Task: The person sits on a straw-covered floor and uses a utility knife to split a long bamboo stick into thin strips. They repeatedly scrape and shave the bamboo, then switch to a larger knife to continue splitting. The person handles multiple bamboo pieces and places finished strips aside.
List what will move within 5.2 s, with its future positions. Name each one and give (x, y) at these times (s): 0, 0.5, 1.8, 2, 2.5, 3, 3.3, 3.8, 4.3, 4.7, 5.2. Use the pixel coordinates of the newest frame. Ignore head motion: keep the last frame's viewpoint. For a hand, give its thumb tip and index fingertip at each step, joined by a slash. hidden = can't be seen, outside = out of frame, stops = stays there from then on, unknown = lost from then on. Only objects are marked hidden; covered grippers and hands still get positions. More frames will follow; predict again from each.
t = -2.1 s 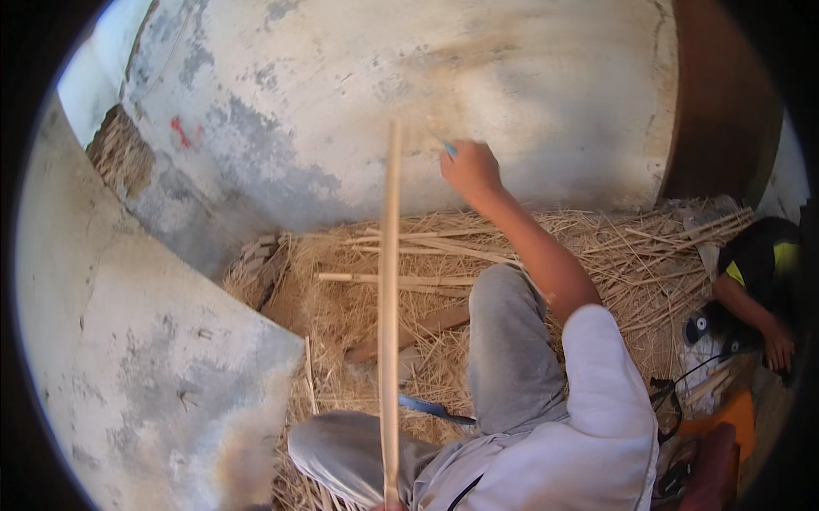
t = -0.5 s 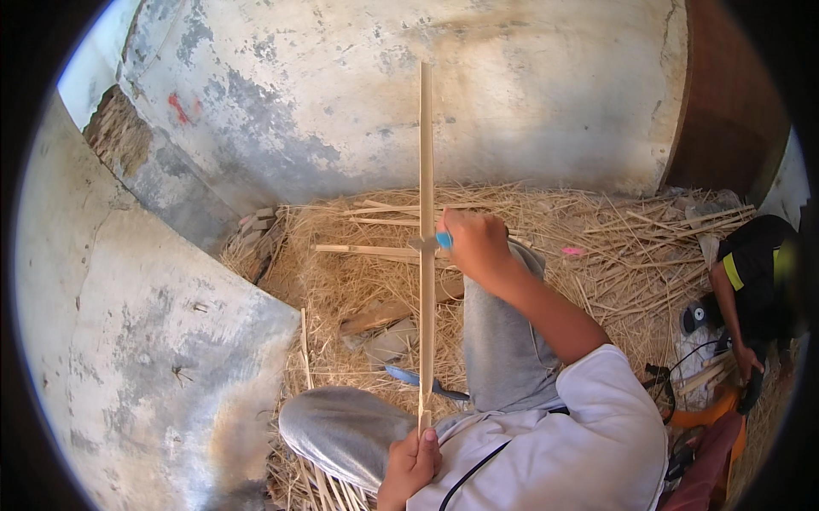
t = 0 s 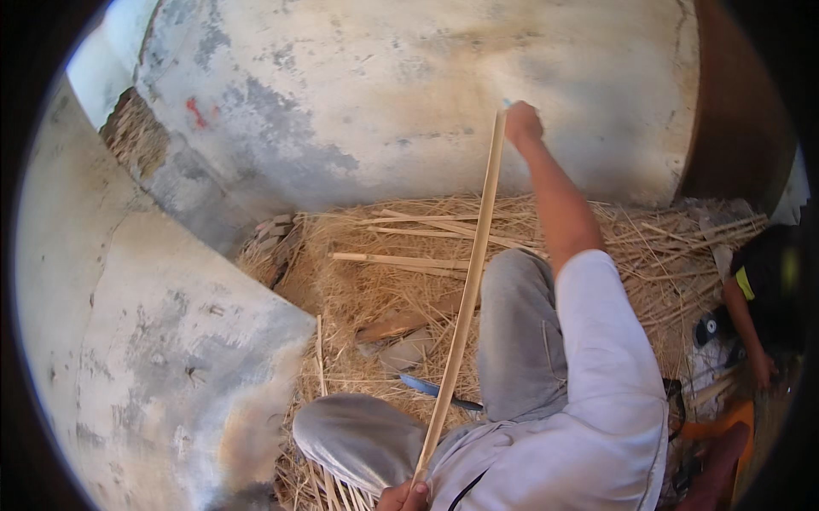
long flat bamboo strip: (468, 307) (463, 300) (436, 292) (424, 281) (401, 274) (426, 280) (456, 295) (457, 289) (449, 315) (433, 297) (448, 296)
blue utility knife: (508, 106) (483, 256) (452, 315) (441, 302) (423, 238) (441, 126) (521, 90) (474, 242) (487, 132) (482, 195) (468, 206)
left hand: (418, 490)/(422, 490) (441, 438)/(433, 448) (443, 388)/(435, 395) (435, 384)/(428, 391) (416, 380)/(411, 388) (427, 411)/(421, 414) (421, 471)/(418, 468) (439, 436)/(435, 441) (425, 468)/(419, 467) (439, 466)/(431, 461) (433, 439)/(426, 447)
right hand: (506, 116)/(509, 120) (489, 257)/(488, 250) (448, 296)/(462, 304) (437, 274)/(451, 286) (415, 230)/(423, 241) (449, 132)/(451, 135) (518, 104)/(522, 107) (482, 241)/(481, 236) (504, 141)/(505, 143) (483, 204)/(487, 200) (486, 213)/(487, 211)

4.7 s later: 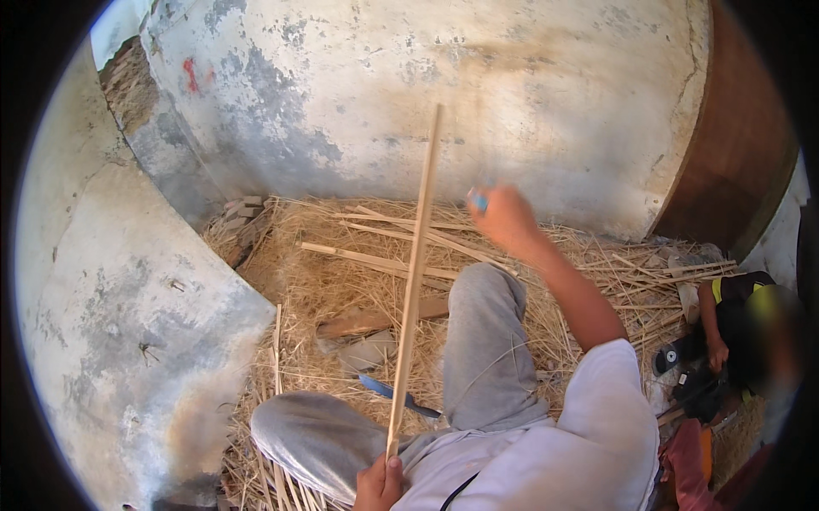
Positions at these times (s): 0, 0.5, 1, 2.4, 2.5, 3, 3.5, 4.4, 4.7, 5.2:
long flat bamboo strip: (412, 296) (432, 297) (439, 332) (430, 299) (435, 296) (410, 294) (406, 297) (387, 302) (389, 298) (390, 314)
blue utility knife: (480, 202) (464, 210) (511, 164) (449, 233) (457, 192) (429, 320) (431, 331) (406, 266) (411, 243) (429, 134)
left hand: (405, 469)/(395, 464) (403, 442)/(395, 450) (386, 483)/(373, 483) (432, 404)/(439, 430) (427, 416)/(431, 441) (397, 420)/(403, 444) (406, 399)/(411, 425) (388, 394)/(394, 417) (391, 411)/(400, 437) (376, 482)/(383, 498)
right hand: (480, 210)/(484, 208) (480, 220)/(482, 219) (517, 178)/(520, 182) (446, 233)/(451, 235) (451, 199)/(455, 204) (417, 310)/(426, 306) (420, 323)/(421, 316) (399, 269)/(409, 269) (406, 238)/(409, 236) (431, 144)/(435, 146)

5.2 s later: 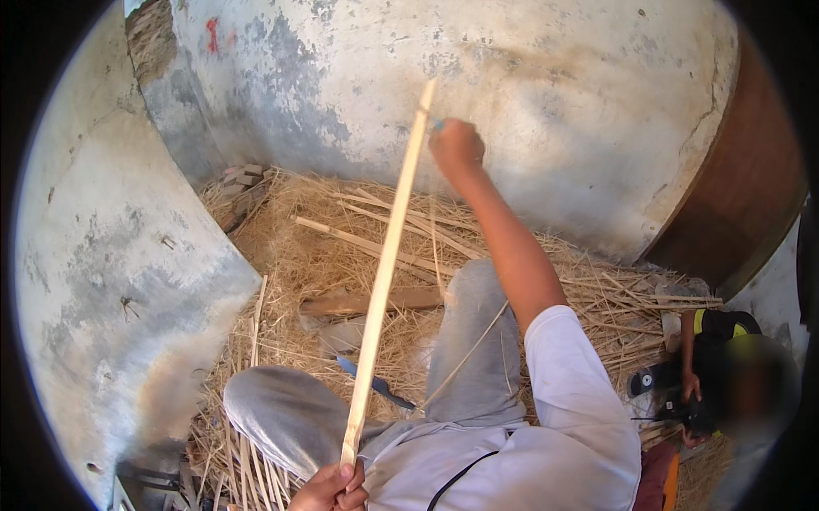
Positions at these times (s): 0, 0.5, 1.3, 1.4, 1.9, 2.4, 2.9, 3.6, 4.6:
long flat bamboo strip: (379, 296) (336, 310) (360, 260) (355, 257) (402, 279) (443, 306) (389, 274) (384, 274) (336, 269)
blue utility knife: (439, 126) (447, 151) (378, 248) (372, 233) (451, 119) (454, 154) (459, 212) (411, 269) (362, 307)
left hand: (347, 465)/(353, 483) (333, 462)/(342, 477) (378, 415)/(383, 424) (376, 416)/(379, 425) (367, 449)/(369, 456) (356, 499)/(361, 501) (367, 441)/(375, 462) (391, 389)/(382, 398) (362, 369)/(347, 370)
right hand: (440, 136)/(443, 139) (437, 156)/(443, 156) (380, 234)/(386, 239) (376, 220)/(380, 223) (457, 130)/(459, 134) (508, 129)/(511, 131) (434, 197)/(422, 220) (393, 263)/(410, 267) (353, 279)/(363, 289)

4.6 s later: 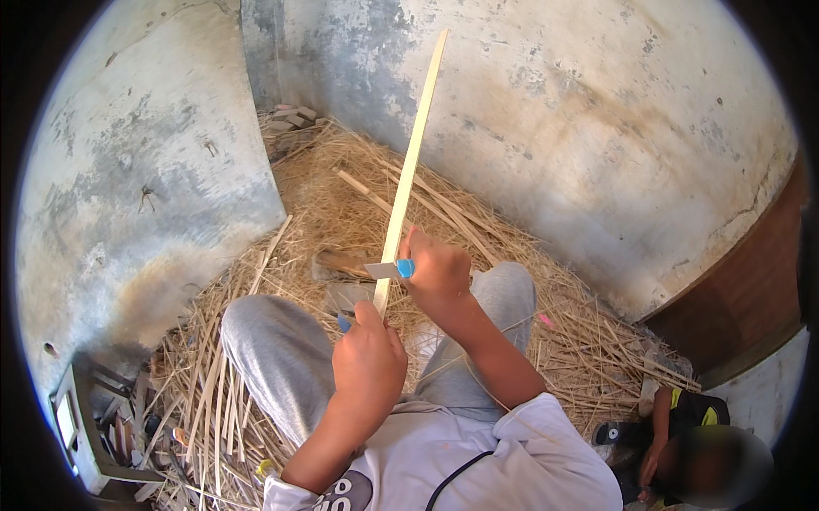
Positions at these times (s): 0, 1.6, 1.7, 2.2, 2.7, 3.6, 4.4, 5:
long flat bamboo strip: (397, 224) (439, 264) (352, 279) (371, 233) (394, 246) (443, 297) (436, 255) (461, 284)
blue utility knife: (406, 268) hidden (561, 113) (421, 255) (394, 290) (511, 185) (462, 226) (543, 171)
left hand: (388, 327)/(373, 323) (371, 397)/(358, 395) (333, 415)/(320, 418) (358, 324)/(354, 332) (380, 326)/(372, 330) (412, 369)/(404, 369) (424, 314)/(413, 323) (416, 372)/(406, 375)
right hand: (407, 239)/(412, 252) (541, 107)/(545, 111) (547, 121)/(552, 127) (407, 246)/(418, 253) (395, 293)/(401, 288) (505, 198)/(506, 203) (472, 229)/(472, 231) (537, 190)/(541, 192)

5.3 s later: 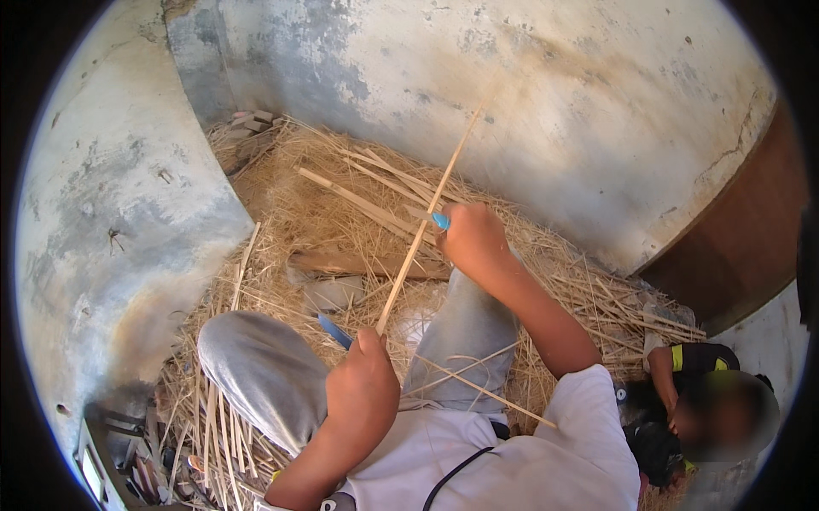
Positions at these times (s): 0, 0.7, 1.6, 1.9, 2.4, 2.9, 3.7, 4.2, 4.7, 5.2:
long flat bamboo strip: (412, 253) (403, 271) (385, 242) (383, 247) (363, 256) (367, 245) (340, 303) (358, 288) (397, 266) (394, 270)
blue utility knife: (442, 221) (500, 125) (410, 219) (429, 200) (433, 195) (387, 215) (438, 164) (439, 188) (450, 217) (454, 221)
left hand: (384, 348)/(373, 352) (357, 395)/(343, 400) (343, 375)/(351, 394) (340, 376)/(349, 396) (315, 372)/(318, 390) (339, 353)/(333, 370) (307, 416)/(300, 423) (314, 416)/(307, 422) (336, 406)/(327, 403) (379, 344)/(378, 334)
right hand: (446, 227)/(451, 225) (518, 142)/(519, 144) (407, 213)/(415, 178) (419, 190)/(452, 164) (425, 190)/(429, 193) (402, 227)/(405, 226) (440, 180)/(445, 185) (429, 192)/(436, 201) (479, 180)/(451, 193) (441, 200)/(425, 233)

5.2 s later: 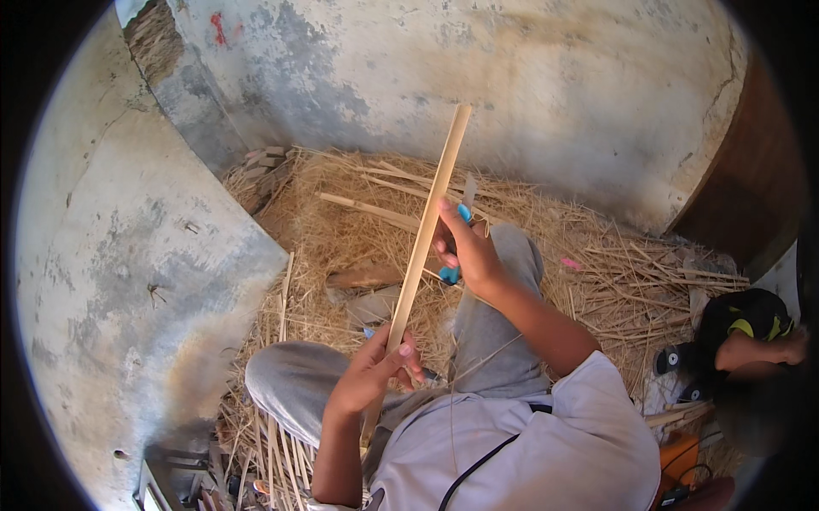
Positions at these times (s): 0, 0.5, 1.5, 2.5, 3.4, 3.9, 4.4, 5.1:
long flat bamboo strip: (413, 275) (411, 288) (401, 302) (416, 308) (399, 301) (351, 292) (366, 303) (376, 314)
blue utility knife: (462, 217) (451, 224) (475, 131) (473, 192) (429, 181) (443, 169) (378, 246) (435, 183)
left hand: (412, 347)/(411, 337) (406, 337)/(398, 346) (400, 357)/(400, 363) (409, 353)/(414, 370) (403, 358)/(395, 364) (364, 344)/(361, 356) (375, 344)/(370, 348) (380, 342)/(394, 346)
right hand: (445, 200)/(437, 234) (443, 228)/(448, 217) (471, 142)/(477, 144) (454, 195)/(464, 198) (441, 177)/(447, 181) (434, 169)/(442, 180) (381, 243)/(387, 242) (434, 176)/(446, 187)

